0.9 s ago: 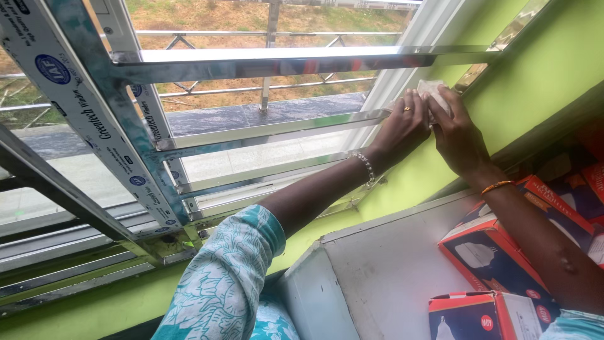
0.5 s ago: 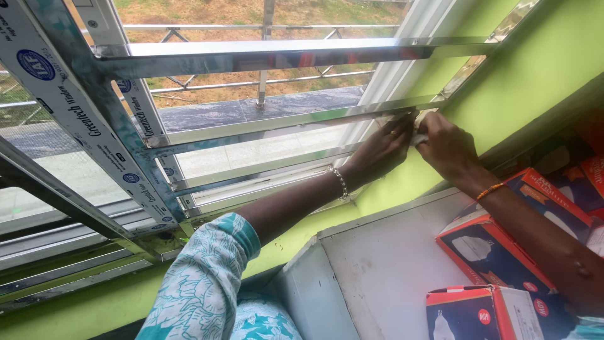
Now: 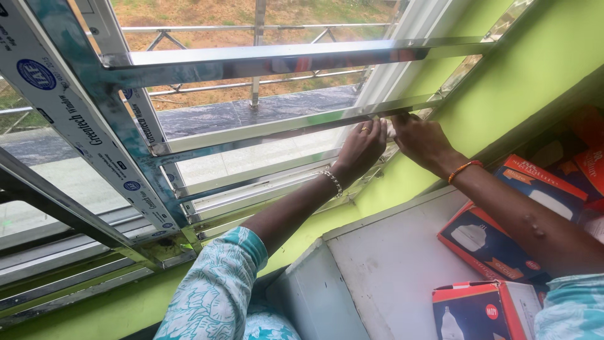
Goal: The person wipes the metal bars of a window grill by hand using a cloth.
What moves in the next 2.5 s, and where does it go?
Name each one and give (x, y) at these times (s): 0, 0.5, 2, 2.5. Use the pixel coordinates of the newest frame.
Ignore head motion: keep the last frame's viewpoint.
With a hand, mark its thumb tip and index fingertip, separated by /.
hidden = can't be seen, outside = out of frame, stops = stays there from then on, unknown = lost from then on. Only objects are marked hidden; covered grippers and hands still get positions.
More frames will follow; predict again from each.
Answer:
small white cloth: (389, 128) (385, 133) (200, 186) (129, 254)
left hand: (378, 139)/(381, 121) (374, 139)/(370, 139) (174, 221)/(185, 199) (107, 284)/(124, 264)
right hand: (399, 135)/(401, 121) (389, 147)/(392, 132) (193, 221)/(193, 215) (129, 271)/(138, 265)

